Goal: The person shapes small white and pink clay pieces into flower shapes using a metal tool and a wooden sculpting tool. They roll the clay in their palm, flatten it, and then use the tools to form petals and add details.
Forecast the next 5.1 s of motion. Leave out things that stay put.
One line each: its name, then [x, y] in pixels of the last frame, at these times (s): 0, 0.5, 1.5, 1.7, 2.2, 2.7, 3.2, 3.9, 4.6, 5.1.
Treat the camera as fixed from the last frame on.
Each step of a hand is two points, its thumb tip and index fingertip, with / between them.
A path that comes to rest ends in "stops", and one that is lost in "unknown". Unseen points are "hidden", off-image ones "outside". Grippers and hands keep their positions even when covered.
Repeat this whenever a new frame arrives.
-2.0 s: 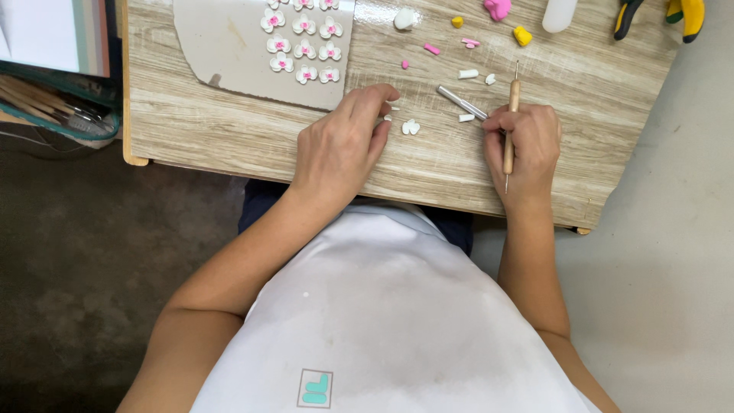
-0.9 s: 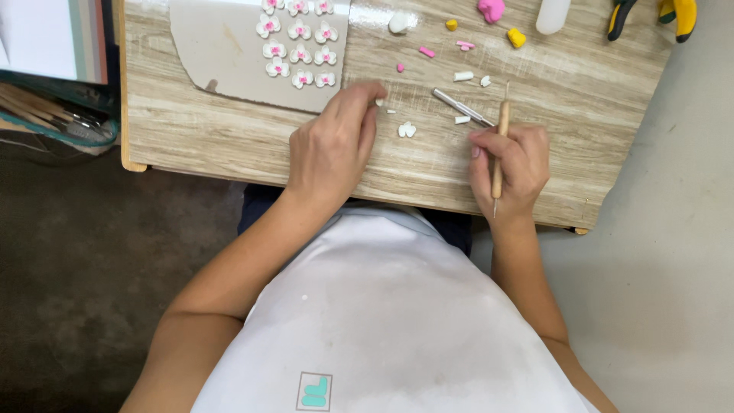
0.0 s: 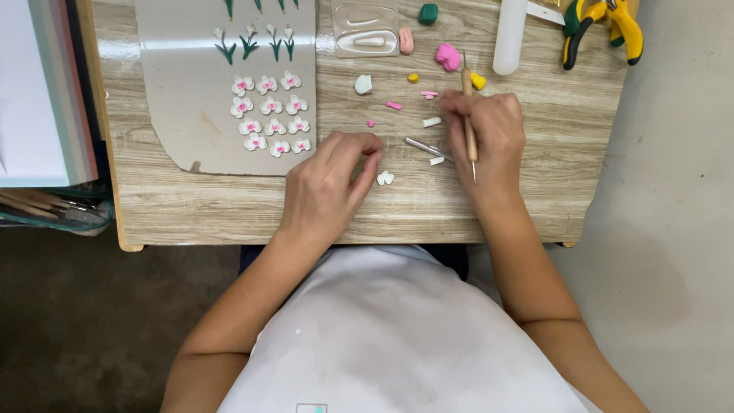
wooden sculpting tool: [469, 115] [463, 109] [461, 211] [449, 225] [449, 225] [476, 222] [466, 220] [382, 184] [360, 172] [357, 166]
light pink clay strip: [429, 93] [431, 99] [429, 183] [427, 182] [426, 182] stops
small light pink clay bit: [429, 98] [431, 103] [429, 175] [429, 190] [429, 195] [429, 201] [429, 201] [426, 196] [407, 172] [409, 170]
left hand: [378, 155]/[377, 150] [378, 160]/[377, 156] [411, 206]/[420, 194] [407, 203]/[419, 191] [406, 202]/[417, 192] [408, 203]/[419, 191] [408, 202]/[424, 174] [357, 201]/[358, 188] [347, 194]/[343, 185] [348, 189]/[344, 178]
right hand: [450, 109]/[440, 110] [445, 107]/[440, 109] [446, 197]/[441, 205] [436, 219]/[431, 220] [430, 225]/[428, 215] [451, 226]/[447, 208] [457, 219]/[475, 219] [427, 198]/[433, 200] [414, 173]/[414, 171] [448, 175]/[449, 168]

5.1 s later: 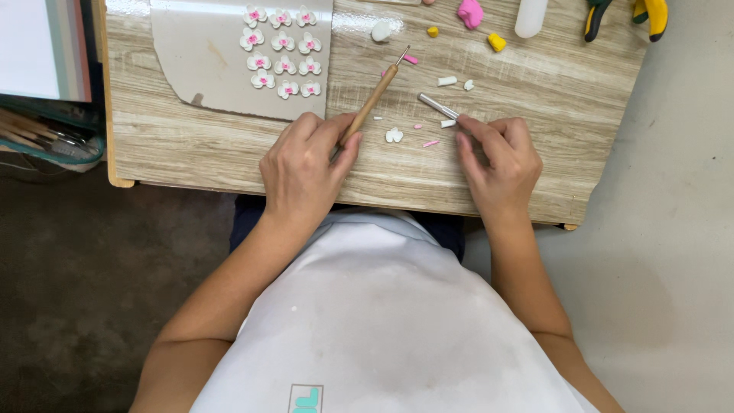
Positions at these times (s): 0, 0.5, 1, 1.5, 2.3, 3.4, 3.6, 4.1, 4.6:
wooden sculpting tool: [368, 104] [365, 98] [351, 103] stops
light pink clay strip: [431, 143] [429, 144] [427, 144] [425, 149] [441, 176] [429, 167] [448, 161] stops
left hand: [355, 134]/[351, 122] [353, 133]/[348, 120] [345, 136]/[337, 111] [379, 140]/[365, 115] [434, 184]/[440, 174] [429, 179]/[436, 171] [414, 168]/[425, 151] [356, 128]/[374, 123] [352, 122]/[368, 128]
right hand: [458, 134]/[460, 125] [419, 127]/[420, 124] [435, 148]/[435, 146] [431, 148]/[436, 147] [441, 178]/[448, 166] [433, 183]/[434, 165] [443, 167]/[447, 156] [450, 159]/[449, 152] [444, 160]/[450, 152]

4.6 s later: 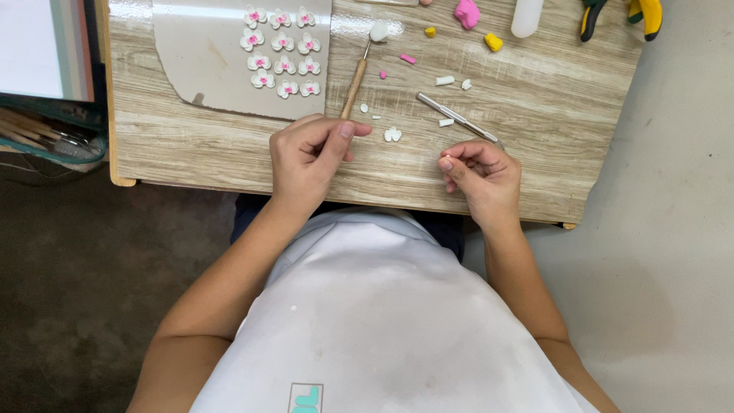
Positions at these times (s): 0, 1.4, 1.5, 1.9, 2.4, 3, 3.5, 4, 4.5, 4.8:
light pink clay strip: [446, 157] hidden hidden hidden hidden hidden [429, 152] [444, 142] [438, 141] [435, 146]
left hand: [350, 122]/[367, 128] [370, 127]/[377, 138] [370, 127]/[377, 137] [368, 129]/[376, 139] [372, 138]/[378, 148] [379, 149]/[381, 150] [412, 167]/[410, 162] [422, 160]/[428, 150] [419, 156]/[425, 138] [405, 156]/[410, 143]
right hand: [443, 160]/[448, 152] [413, 186]/[422, 139] [412, 193]/[423, 141] [404, 187]/[417, 135] [410, 190]/[422, 139] [411, 202]/[423, 152] [416, 193]/[426, 145] [444, 176]/[439, 138] [441, 140]/[442, 135] [428, 161]/[430, 160]

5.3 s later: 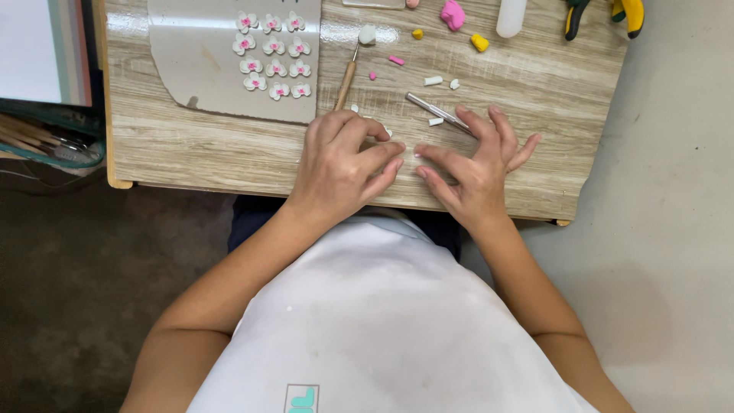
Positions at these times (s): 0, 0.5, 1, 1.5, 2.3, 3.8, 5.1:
metal craft knife: [446, 116] [446, 116] [477, 123] [448, 207] [442, 212] [446, 214] [438, 213]
left hand: [399, 157]/[398, 151] [413, 176]/[418, 156] [405, 174]/[417, 145] [367, 146]/[376, 124] [367, 143]/[375, 126] [367, 142]/[373, 131] [368, 143]/[374, 132]
right hand: [417, 167]/[424, 151] [445, 145]/[447, 132] [467, 133]/[475, 134] [433, 193]/[444, 198] [430, 196]/[433, 207] [434, 198]/[439, 204] [430, 195]/[434, 201]

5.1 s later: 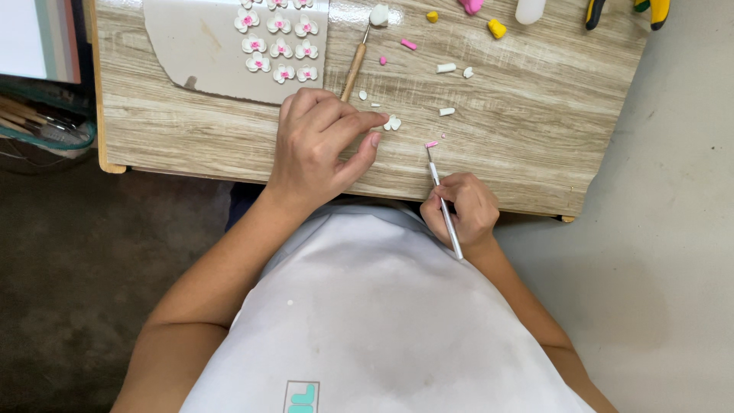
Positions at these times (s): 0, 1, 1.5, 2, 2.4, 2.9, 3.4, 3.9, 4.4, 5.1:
metal craft knife: [444, 208] [452, 209] [445, 208] [449, 207] [453, 208] [449, 207] [459, 208] [459, 218] [429, 206] [530, 191]
tiny pink clay petal: hidden hidden hidden hidden hidden hidden [426, 150] [383, 183] [356, 175] [357, 175]
left hand: [377, 134]/[384, 122] [377, 133]/[383, 124] [377, 133]/[384, 124] [375, 134]/[382, 124] [376, 133]/[383, 123] [376, 133]/[383, 123] [376, 133]/[383, 123] [363, 52]/[374, 49] [369, 50]/[374, 44] [370, 50]/[376, 48]
right hand: [435, 189]/[439, 194] [442, 191]/[447, 196] [437, 187]/[441, 195] [434, 190]/[437, 195] [442, 189]/[449, 196] [440, 189]/[445, 196] [445, 189]/[452, 193] [443, 218]/[454, 215] [421, 209]/[417, 208] [530, 204]/[497, 182]

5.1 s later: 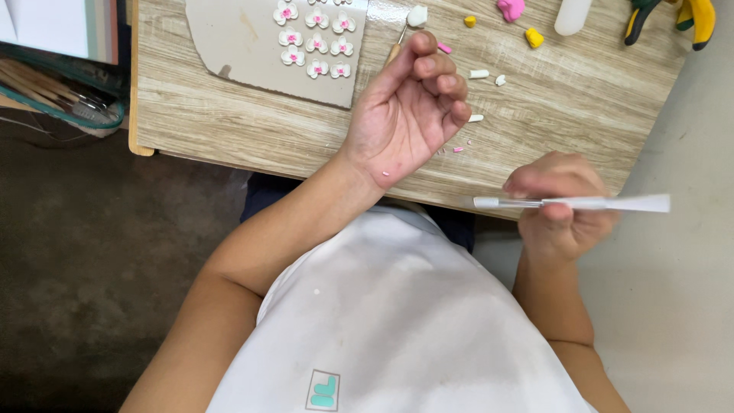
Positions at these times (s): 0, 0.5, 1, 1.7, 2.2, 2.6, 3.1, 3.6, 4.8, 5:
metal craft knife: [562, 203] [541, 188] [483, 219] [468, 221] [463, 221] [468, 215] [466, 223] [490, 222] [463, 213] [482, 174]
tiny pink clay petal: [385, 173] [390, 177] [397, 183] [398, 182] [399, 182] [400, 182] [400, 183] [395, 182] [417, 200] [444, 151]
left hand: [410, 47]/[418, 46] [421, 52]/[432, 51] [435, 60]/[449, 66] [437, 62]/[454, 72] [436, 62]/[453, 74] [438, 62]/[456, 75] [431, 59]/[448, 68] [411, 47]/[427, 56] [405, 46]/[445, 76] [350, 34]/[392, 65]
right hand: [562, 216]/[527, 191] [522, 193]/[507, 186] [441, 204]/[446, 205] [427, 201]/[427, 203] [417, 207]/[423, 197] [415, 203]/[425, 191] [411, 206]/[426, 196] [453, 205]/[444, 195] [421, 199]/[420, 194] [451, 155]/[452, 153]

